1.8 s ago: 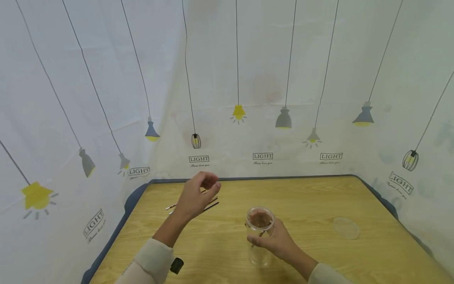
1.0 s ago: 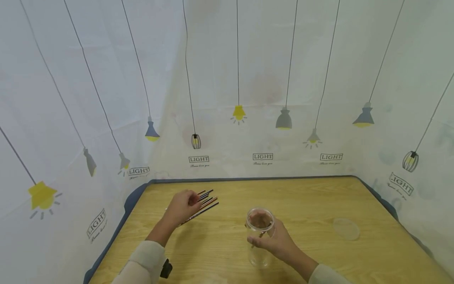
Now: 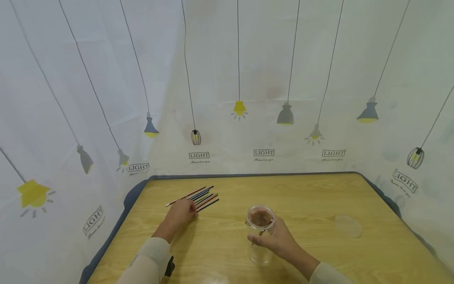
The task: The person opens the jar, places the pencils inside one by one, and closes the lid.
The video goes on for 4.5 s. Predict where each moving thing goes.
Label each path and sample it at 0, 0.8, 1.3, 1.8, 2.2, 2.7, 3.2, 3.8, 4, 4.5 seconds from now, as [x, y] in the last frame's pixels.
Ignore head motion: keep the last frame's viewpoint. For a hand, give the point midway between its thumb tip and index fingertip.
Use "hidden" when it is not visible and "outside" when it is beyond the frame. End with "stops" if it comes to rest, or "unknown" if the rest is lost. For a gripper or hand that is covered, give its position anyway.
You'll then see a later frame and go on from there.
black pencil: [201, 209] [201, 209] [201, 209] [202, 197] [209, 184] [221, 175] [228, 172] [237, 174] [242, 175] [251, 179]
left hand: [198, 210] [201, 208] [200, 208] [201, 199] [207, 188] [218, 180] [227, 174] [236, 175] [240, 176] [249, 181]

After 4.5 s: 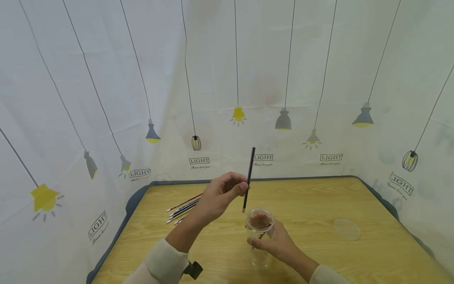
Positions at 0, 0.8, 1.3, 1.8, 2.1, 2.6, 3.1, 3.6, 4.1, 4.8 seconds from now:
black pencil: [249, 180] [253, 187] [253, 189] [252, 192] [262, 235] stops
left hand: [247, 183] [252, 188] [251, 190] [251, 192] [247, 182] [245, 179] [245, 180] [236, 180] [222, 184] [202, 207]

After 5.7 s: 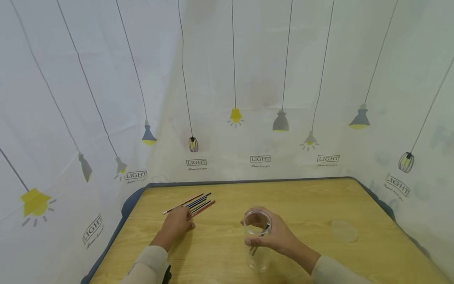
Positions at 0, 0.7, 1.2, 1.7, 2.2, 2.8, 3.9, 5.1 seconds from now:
red pencil: [197, 212] [197, 212] [198, 210] [207, 190] [219, 174] [231, 172] [249, 185] [259, 229]
left hand: [195, 218] [192, 216] [194, 215] [202, 197] [217, 184] [233, 183] [247, 195] [243, 188]

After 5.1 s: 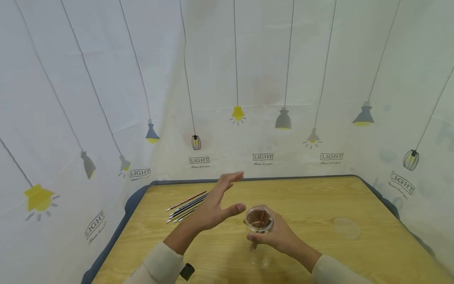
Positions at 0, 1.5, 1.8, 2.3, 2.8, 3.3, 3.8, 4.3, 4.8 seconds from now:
yellow pencil: [202, 207] [202, 207] [202, 207] [202, 207] [202, 207] [202, 207] [198, 206] [209, 196] [217, 186]
left hand: [244, 186] [210, 194] [201, 204] [195, 211] [194, 211] [196, 213] [197, 207] [202, 203] [209, 196]

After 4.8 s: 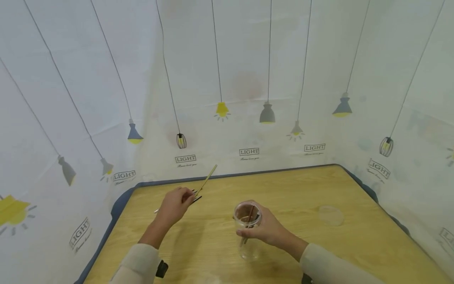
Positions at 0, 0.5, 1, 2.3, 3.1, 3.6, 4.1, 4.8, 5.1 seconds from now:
yellow pencil: [204, 184] [210, 177] [214, 174] [238, 172] [244, 181] [244, 188] [247, 221] stops
left hand: [197, 195] [204, 190] [212, 185] [235, 187] [240, 194] [241, 200] [237, 183] stops

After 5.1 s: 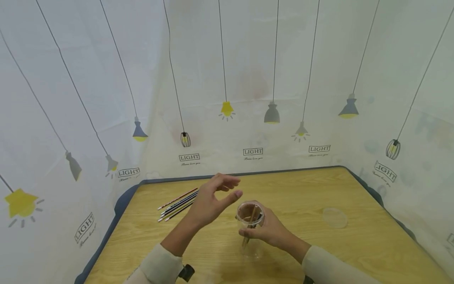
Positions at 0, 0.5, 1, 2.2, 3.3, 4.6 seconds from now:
dark pencil: [182, 209] [182, 209] [182, 209] [182, 209] [182, 209] [186, 199]
left hand: [241, 185] [231, 186] [219, 189] [187, 207] [182, 211] [185, 205]

